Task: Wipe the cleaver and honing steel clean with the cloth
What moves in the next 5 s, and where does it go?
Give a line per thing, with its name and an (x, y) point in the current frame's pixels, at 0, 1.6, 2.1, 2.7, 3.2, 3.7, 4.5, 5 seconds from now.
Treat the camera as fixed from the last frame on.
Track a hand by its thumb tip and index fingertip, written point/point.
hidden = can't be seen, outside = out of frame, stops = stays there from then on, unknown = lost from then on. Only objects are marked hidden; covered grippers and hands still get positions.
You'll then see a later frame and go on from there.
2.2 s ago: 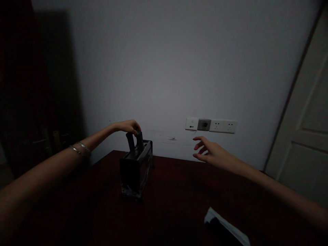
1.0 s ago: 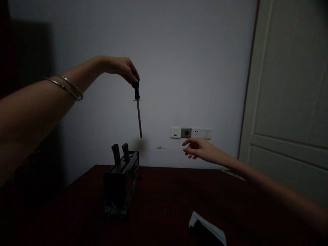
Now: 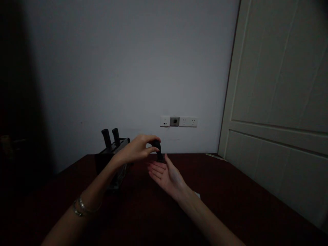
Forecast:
honing steel with black handle: (161, 159) (170, 167) (169, 168) (166, 169) (166, 168) (168, 166) (164, 177) (167, 171)
black and white cloth: (197, 196) hidden (166, 173) (165, 174) (165, 176) (167, 173) (160, 148) (157, 159)
right hand: (166, 154)/(153, 161) (172, 166)/(166, 175) (172, 170)/(167, 179) (170, 174)/(163, 183) (169, 175)/(164, 184) (171, 173)/(167, 184) (166, 180)/(162, 191) (170, 176)/(165, 185)

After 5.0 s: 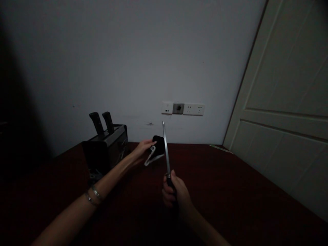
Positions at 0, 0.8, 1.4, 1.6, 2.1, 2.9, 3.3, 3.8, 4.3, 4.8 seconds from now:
honing steel with black handle: (168, 164) (167, 160) (165, 172) (164, 173) (161, 173) (161, 167) (167, 165) (167, 162) (169, 168) (168, 169)
black and white cloth: (156, 149) (166, 172) (161, 148) (160, 141) (153, 129) (152, 162) (153, 162) (168, 170) (168, 171) (166, 154)
left hand: (157, 142)/(158, 144) (173, 172)/(172, 170) (167, 145)/(165, 145) (164, 137)/(162, 138) (154, 123)/(154, 126) (154, 155)/(154, 155) (155, 157)/(156, 156) (169, 171)/(171, 169) (174, 165)/(171, 168) (171, 149)/(170, 150)
right hand: (172, 171)/(164, 180) (172, 171)/(166, 183) (169, 176)/(161, 187) (168, 178)/(160, 190) (165, 180)/(157, 193) (168, 171)/(160, 185) (169, 171)/(170, 178) (168, 173)/(169, 179) (169, 172)/(167, 182) (167, 174)/(165, 183)

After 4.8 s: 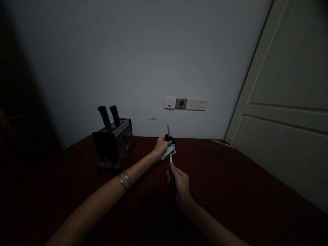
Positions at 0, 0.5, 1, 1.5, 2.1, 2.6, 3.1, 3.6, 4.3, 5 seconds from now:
honing steel with black handle: (171, 159) (168, 164) (172, 149) (171, 147) (169, 156) (168, 165) (171, 139) (169, 134) (166, 137) (167, 136)
black and white cloth: (169, 146) (164, 134) (168, 142) (170, 150) (169, 142) (165, 131) (156, 138) (161, 151) (164, 157) (156, 144)
left hand: (174, 141)/(172, 142) (165, 126)/(166, 127) (165, 139)/(165, 138) (172, 151)/(173, 150) (171, 139)/(171, 137) (165, 128)/(165, 125) (156, 133)/(156, 133) (165, 150)/(163, 142) (168, 158)/(170, 156) (158, 146)/(160, 141)
right hand: (170, 162)/(168, 170) (167, 167)/(165, 173) (173, 153)/(170, 158) (171, 151)/(170, 156) (169, 156)/(167, 162) (168, 169)/(165, 175) (171, 154)/(165, 153) (169, 157)/(169, 151) (169, 161)/(171, 157) (169, 160)/(168, 157)

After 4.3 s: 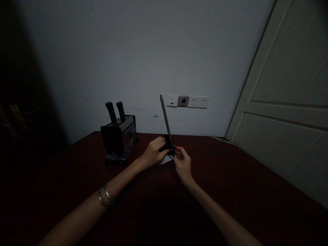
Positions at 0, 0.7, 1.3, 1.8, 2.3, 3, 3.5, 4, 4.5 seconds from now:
black and white cloth: (167, 149) (159, 137) (166, 147) (164, 144) (171, 145) (168, 147) (158, 143) (164, 149) (167, 148)
left hand: (171, 150)/(173, 149) (162, 139)/(163, 135) (170, 150)/(172, 147) (165, 149)/(170, 147) (171, 153)/(174, 144) (167, 150)/(172, 147) (162, 142)/(164, 143) (169, 151)/(172, 150) (165, 152)/(168, 150)

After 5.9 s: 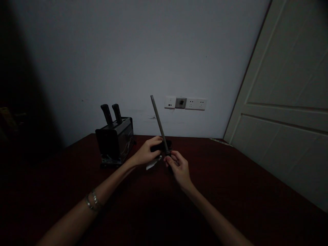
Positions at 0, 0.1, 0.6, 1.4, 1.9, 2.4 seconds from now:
honing steel with black handle: (162, 135) (163, 134) (165, 134) (162, 136) (170, 132) (171, 132)
black and white cloth: (159, 151) (159, 152) (162, 150) (170, 153) (158, 153) (162, 173)
left hand: (162, 151)/(167, 149) (164, 154)/(168, 154) (159, 155)/(168, 153) (167, 158)/(173, 150) (153, 159)/(163, 147) (168, 193)/(174, 166)
right hand: (167, 156)/(168, 156) (167, 157)/(168, 157) (168, 155)/(170, 154) (169, 158)/(169, 154) (171, 152)/(173, 151) (170, 152)/(171, 151)

